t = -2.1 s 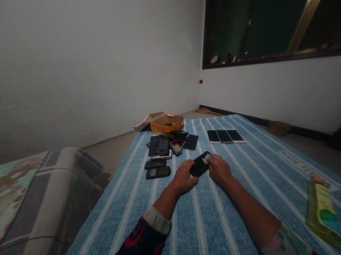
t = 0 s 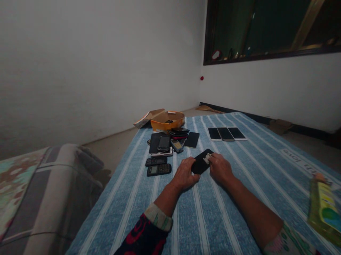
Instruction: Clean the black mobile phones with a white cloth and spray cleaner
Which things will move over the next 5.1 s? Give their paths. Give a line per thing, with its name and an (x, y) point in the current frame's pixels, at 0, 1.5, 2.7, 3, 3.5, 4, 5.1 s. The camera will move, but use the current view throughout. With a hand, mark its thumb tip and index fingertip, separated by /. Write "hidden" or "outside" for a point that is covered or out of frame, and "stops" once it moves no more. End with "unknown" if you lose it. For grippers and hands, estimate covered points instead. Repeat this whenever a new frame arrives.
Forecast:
black smartphone: (201, 162) (205, 158) stops
white cloth: (207, 159) (193, 162) hidden hidden (191, 160) (190, 161) (190, 165)
left hand: (197, 176)/(200, 164) (196, 174)/(194, 154) (197, 175)/(195, 156) (196, 175)/(194, 156) (196, 173)/(192, 153) stops
right hand: (212, 163)/(208, 163) (197, 163)/(192, 162) (190, 171)/(189, 170) (190, 171)/(189, 170) (190, 171)/(189, 170) (190, 169)/(189, 169) (192, 171)/(192, 172)

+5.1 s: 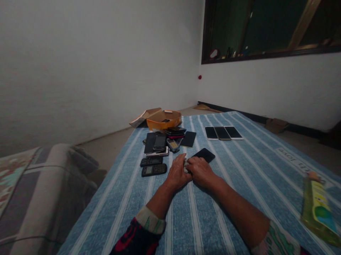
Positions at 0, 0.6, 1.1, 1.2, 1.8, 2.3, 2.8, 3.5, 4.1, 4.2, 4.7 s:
white cloth: (186, 165) (189, 167) (193, 170) (192, 169) (192, 172) stops
left hand: (191, 174)/(187, 154) (192, 178)/(188, 156) (191, 179)/(190, 160) stops
right hand: (188, 171)/(187, 172) (192, 175)/(192, 177) (194, 176)/(191, 177) (194, 176)/(192, 177) (197, 177)/(192, 178) (198, 177)/(194, 176) (198, 176)/(194, 177) (198, 176)/(195, 176) stops

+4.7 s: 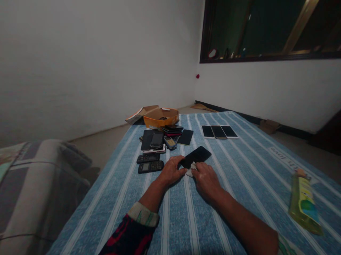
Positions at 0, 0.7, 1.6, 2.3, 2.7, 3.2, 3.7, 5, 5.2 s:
white cloth: (191, 169) (194, 167) (195, 166) (198, 164) (196, 165) (198, 164) stops
right hand: (196, 172)/(193, 173) (198, 171)/(195, 171) (198, 171)/(195, 171) (201, 169)/(197, 168) (200, 169)/(197, 169) (201, 169)/(198, 168) stops

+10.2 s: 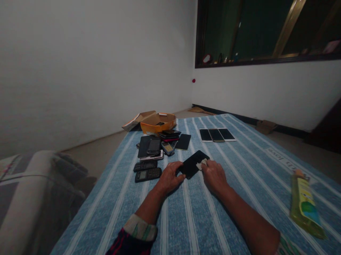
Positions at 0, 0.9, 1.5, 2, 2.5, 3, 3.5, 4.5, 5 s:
right hand: (204, 168)/(202, 169) (206, 166)/(203, 167) (206, 165)/(205, 166) (206, 165)/(204, 166) (207, 165)/(205, 166) (207, 165)/(205, 166) (208, 164)/(206, 165) stops

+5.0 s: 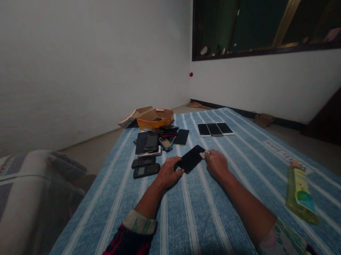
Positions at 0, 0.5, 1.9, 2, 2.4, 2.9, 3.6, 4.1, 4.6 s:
white cloth: (204, 154) (203, 155) (193, 159) (194, 158) (209, 151) (184, 164) (205, 152) (205, 154) (202, 155)
right hand: (208, 157)/(205, 158) (208, 157)/(205, 158) (196, 163)/(194, 163) (197, 161)/(195, 162) (213, 153)/(209, 152) (189, 165)/(185, 164) (208, 153)/(201, 150) (204, 152)/(203, 148) (205, 155)/(200, 150)

